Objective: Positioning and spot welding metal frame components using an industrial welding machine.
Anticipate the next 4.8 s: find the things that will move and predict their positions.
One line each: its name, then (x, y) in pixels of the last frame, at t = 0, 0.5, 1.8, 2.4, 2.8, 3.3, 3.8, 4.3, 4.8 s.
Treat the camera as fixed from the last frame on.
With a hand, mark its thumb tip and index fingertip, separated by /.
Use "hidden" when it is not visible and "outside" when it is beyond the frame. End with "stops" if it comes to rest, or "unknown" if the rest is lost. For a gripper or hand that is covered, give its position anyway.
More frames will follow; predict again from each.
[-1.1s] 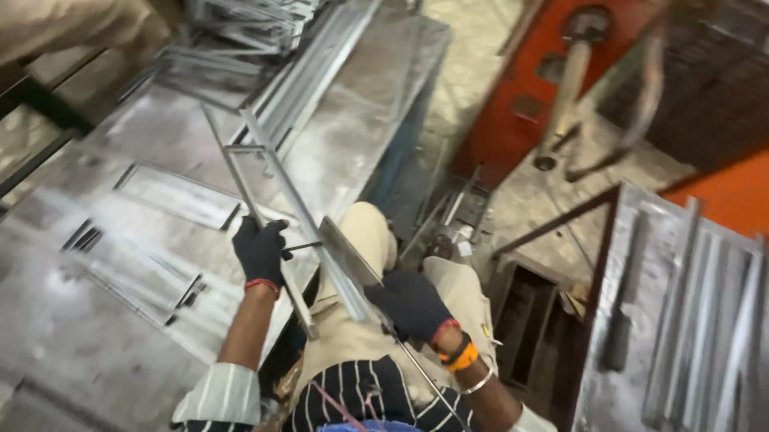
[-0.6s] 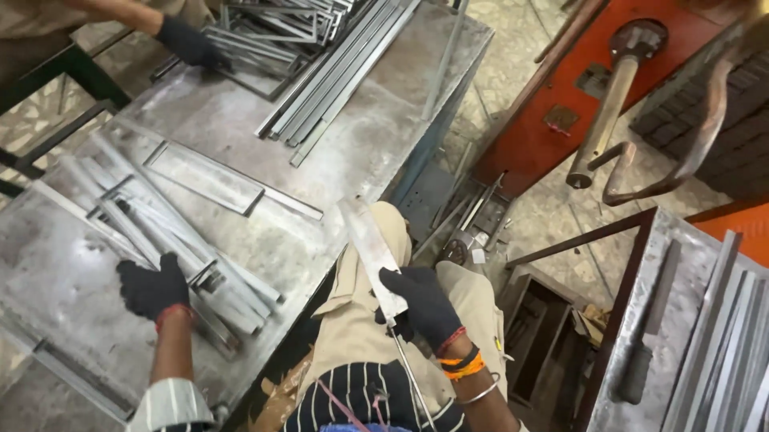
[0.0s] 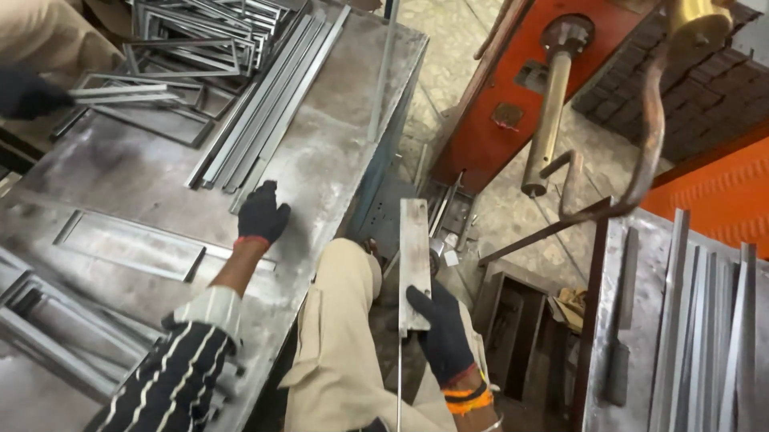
flat metal gauge plate with rod: (415, 264) (412, 261) (419, 261) (419, 267) (425, 272) (426, 261) (494, 227) (468, 249) (388, 258)
long steel angle strip: hidden hidden (318, 112) (313, 119) (322, 175) (377, 197) (468, 201) (446, 237) (376, 274)
long steel channel strip: (294, 106) (314, 78) (341, 140) stops
narrow steel angle strip: hidden hidden (325, 110) (323, 120) (320, 140) stops
left hand: (286, 207)/(275, 185) (290, 152)/(282, 131) (289, 188)/(276, 181) (295, 191)/(276, 184) (318, 237)/(311, 223) (376, 219)/(381, 223) (449, 283)/(455, 265) (451, 242)/(454, 227) (359, 208)/(378, 223)
right hand: (414, 290)/(404, 280) (410, 278)/(405, 272) (418, 284)/(409, 273) (420, 292)/(410, 280) (423, 297)/(413, 285) (422, 301)/(420, 284) (464, 277)/(502, 263) (456, 299)/(469, 280) (410, 317)/(370, 342)

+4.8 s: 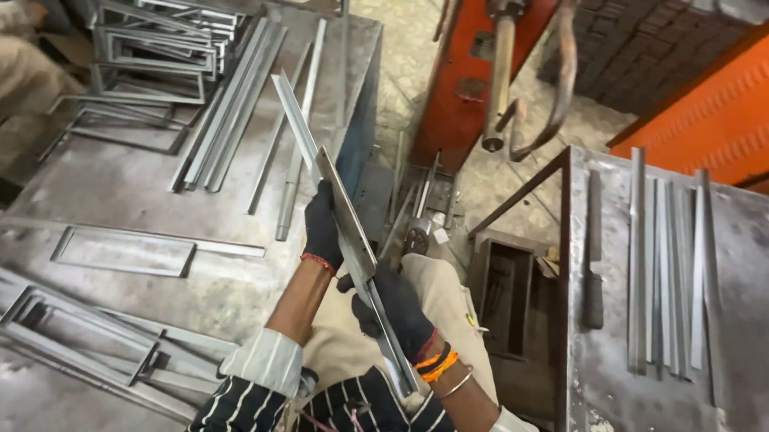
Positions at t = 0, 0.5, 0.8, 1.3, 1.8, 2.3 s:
flat metal gauge plate with rod: (346, 214) (353, 230) (374, 222) (392, 211) (423, 230) (458, 192)
long steel angle strip: (342, 234) (354, 256) (373, 252) (386, 243) (416, 232) (447, 223)
rectangular metal frame with one long rail: (124, 250) (129, 256) (181, 271) (232, 161) (378, 180) (423, 188)
left hand: (321, 182)/(340, 193) (214, 256)/(184, 254) (208, 256)/(209, 255) (231, 135)/(225, 122) (372, 129)/(378, 110) (418, 186)/(410, 155)
right hand: (374, 262)/(342, 289) (381, 266)/(358, 303) (401, 260)/(375, 293) (415, 259)/(382, 290) (428, 282)/(426, 271) (457, 275)/(453, 266)

